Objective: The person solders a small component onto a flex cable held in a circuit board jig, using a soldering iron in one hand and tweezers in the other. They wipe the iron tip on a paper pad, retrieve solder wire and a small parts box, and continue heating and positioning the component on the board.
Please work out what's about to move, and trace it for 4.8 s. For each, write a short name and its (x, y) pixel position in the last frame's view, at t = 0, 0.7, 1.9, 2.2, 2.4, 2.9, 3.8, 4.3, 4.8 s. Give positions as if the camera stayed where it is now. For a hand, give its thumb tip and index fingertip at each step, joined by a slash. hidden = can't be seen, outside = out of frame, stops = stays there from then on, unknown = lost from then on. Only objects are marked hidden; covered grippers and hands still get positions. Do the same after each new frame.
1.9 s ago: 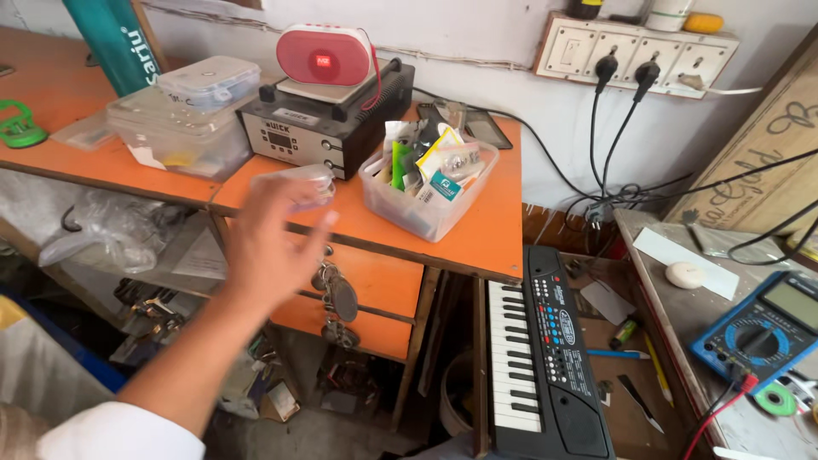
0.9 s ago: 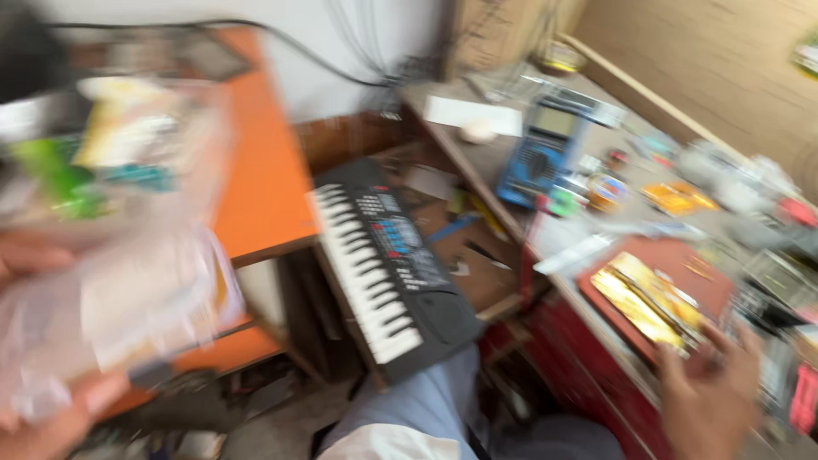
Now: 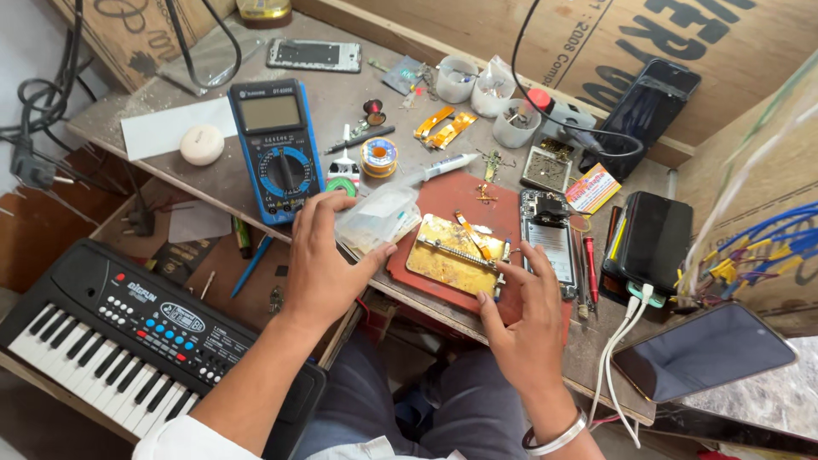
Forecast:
small clear plastic parts box: (378, 220) (344, 217) (351, 238) stops
white and teal component packet: hidden (368, 227) (445, 287) (413, 320) (401, 332) (286, 321) (321, 335) (403, 333) (427, 326)
metal tweezers: (388, 253) (388, 253) (388, 253) (388, 253) (388, 253) (337, 276) (481, 362) (549, 353) (578, 397)
left hand: (389, 249)/(349, 203) (351, 226)/(321, 203) (379, 295)/(364, 271) (406, 333)/(409, 301) (388, 353)/(399, 314) (275, 339)/(285, 294) (316, 338)/(321, 304) (394, 370)/(398, 314) (419, 371)/(423, 309)
right hand: (485, 298)/(502, 268) (408, 253)/(415, 227) (455, 275)/(460, 252) (425, 309)/(436, 295) (422, 320)/(429, 302) (323, 320)/(313, 293) (469, 371)/(469, 361) (563, 351)/(575, 343) (535, 375)/(543, 361)

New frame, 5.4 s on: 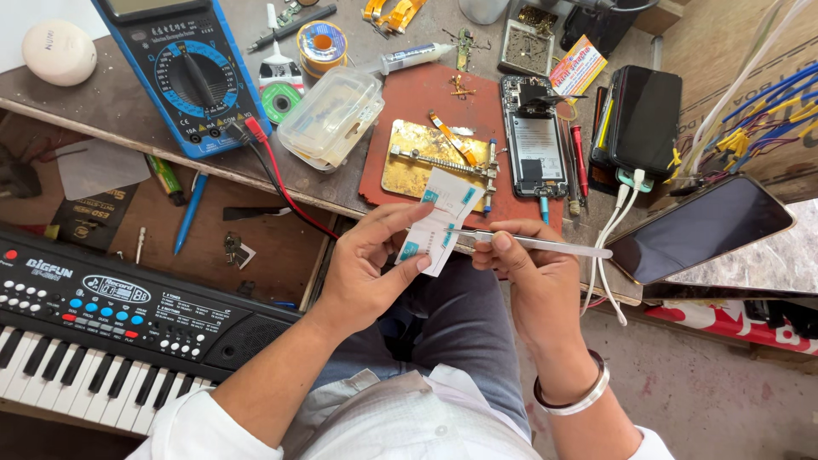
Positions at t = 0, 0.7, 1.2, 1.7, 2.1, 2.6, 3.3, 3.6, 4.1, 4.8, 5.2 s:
white and teal component packet: (438, 222) (437, 244) (435, 247) (438, 246) (444, 245) (449, 243) (458, 268) (456, 278) (468, 284) stops
metal tweezers: (534, 244) (527, 250) (522, 254) (520, 252) (526, 252) (542, 258) (535, 274) (550, 295) (559, 310) (554, 308) (551, 310)
left hand: (427, 264)/(429, 207) (429, 268)/(434, 230) (423, 264)/(427, 238) (423, 262)/(430, 242) (432, 261)/(438, 241) (441, 263)/(444, 230) (449, 279)/(456, 242) (449, 292)/(449, 249) (460, 302)/(461, 258) stops
right hand: (501, 239)/(497, 227) (503, 245)/(494, 237) (499, 247)/(487, 243) (504, 244)/(489, 241) (504, 244)/(491, 240) (516, 247)/(514, 241) (510, 267)/(507, 260) (518, 287)/(520, 275) (524, 303)/(530, 288) (519, 301)/(526, 286) (515, 304)/(521, 290)

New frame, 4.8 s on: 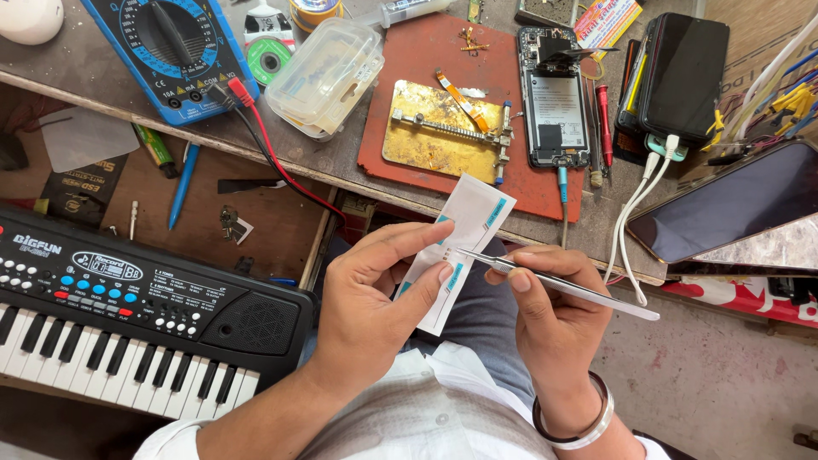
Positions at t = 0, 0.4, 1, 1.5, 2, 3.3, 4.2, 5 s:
white and teal component packet: (458, 254) (460, 258) (453, 262) (443, 260) (427, 250) (406, 242) (400, 246) (341, 135)
metal tweezers: (556, 284) (553, 286) (542, 301) (535, 303) (525, 308) (509, 298) (479, 334) (510, 296)
left hand: (446, 275)/(450, 228) (448, 279)/(451, 232) (441, 280)/(443, 234) (431, 282)/(433, 234) (419, 272)/(417, 221) (398, 268)/(396, 216) (392, 268)/(395, 220) (336, 160)/(336, 110)
right hand: (518, 276)/(527, 260) (513, 279)/(521, 264) (489, 292)/(503, 281) (483, 295)/(497, 285) (465, 289)/(481, 282) (459, 278)/(473, 265) (427, 284)/(437, 282) (462, 273)/(476, 263)

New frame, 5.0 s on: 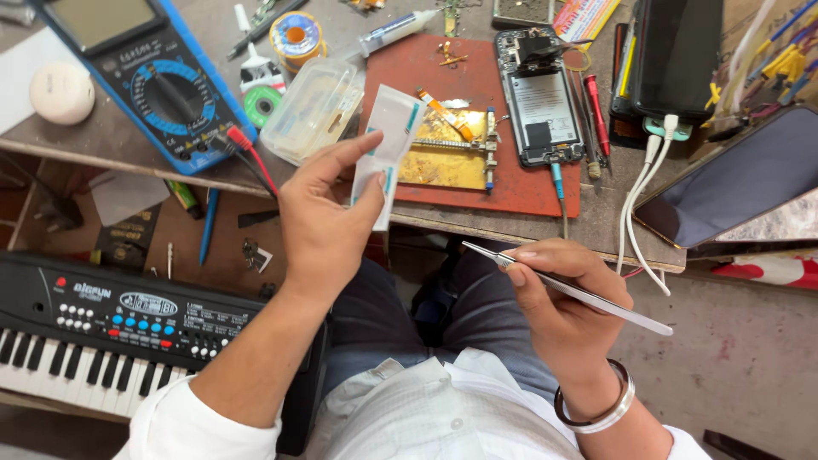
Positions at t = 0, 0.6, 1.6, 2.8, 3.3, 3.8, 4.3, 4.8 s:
white and teal component packet: (386, 156) hidden (407, 230) (253, 339) (371, 229) (399, 170) (397, 233) (411, 260)
metal tweezers: (567, 287) (574, 291) (511, 287) (534, 201) (454, 214) (481, 190) (473, 227) (468, 248)
left hand: (384, 179)/(379, 134) (391, 173)/(419, 136) (405, 273)/(389, 207) (260, 323)/(233, 305) (344, 226)/(367, 213) (308, 163)/(268, 93) (356, 255)/(377, 185) (367, 279)/(395, 211)
right hand: (515, 270)/(529, 259) (524, 273)/(536, 264) (453, 260)/(466, 247) (496, 181)/(483, 182) (398, 225)/(386, 204) (431, 171)/(434, 164) (423, 228)/(417, 198) (436, 247)/(445, 239)

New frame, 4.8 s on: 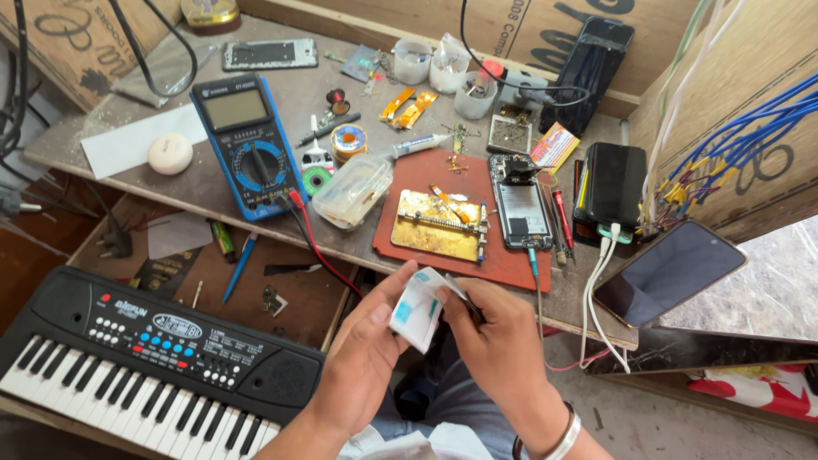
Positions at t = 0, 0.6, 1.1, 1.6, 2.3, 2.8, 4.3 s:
small clear plastic parts box: (353, 192) (353, 192) (353, 192) (353, 192) (353, 192) (359, 188) (393, 260)
white and teal component packet: (421, 307) (421, 320) (449, 344) (371, 355) (416, 328) (399, 198) hidden
metal tweezers: (467, 304) (476, 342) (492, 325) (489, 320) (484, 314) (453, 177) (486, 257)
left hand: (388, 311)/(412, 268) (419, 326)/(411, 293) (431, 343)/(405, 318) (372, 335)/(345, 306) (414, 310)/(391, 281) (356, 211)/(340, 173) (368, 286)/(360, 238)
right hand: (441, 299)/(448, 296) (446, 319)/(443, 322) (481, 324)/(474, 333) (532, 347)/(527, 340) (444, 320)/(442, 305) (416, 188)/(427, 184) (415, 270)/(423, 213)

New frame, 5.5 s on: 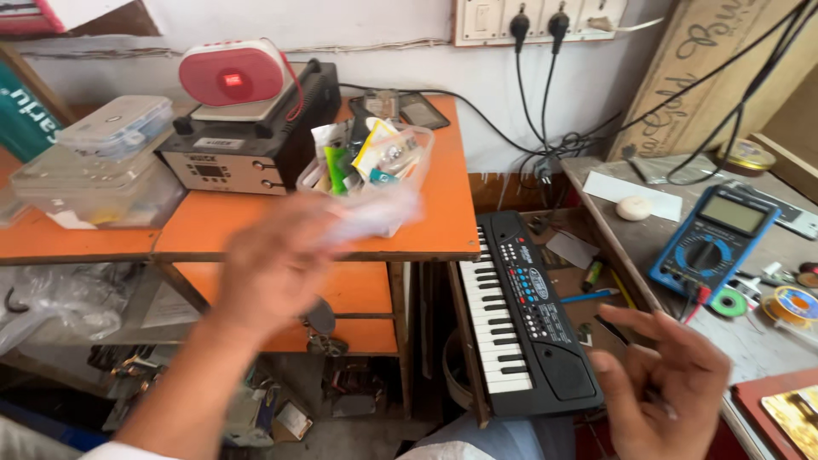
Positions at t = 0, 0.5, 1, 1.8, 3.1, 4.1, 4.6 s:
small clear plastic parts box: (368, 215) (249, 215) hidden hidden hidden hidden hidden
metal tweezers: (660, 400) (670, 407) outside outside outside outside outside
left hand: (341, 245)/(330, 214) (219, 251)/(219, 228) (540, 336)/(552, 327) outside outside stops
right hand: (595, 356)/(660, 319) (613, 364)/(654, 337) outside outside outside outside outside

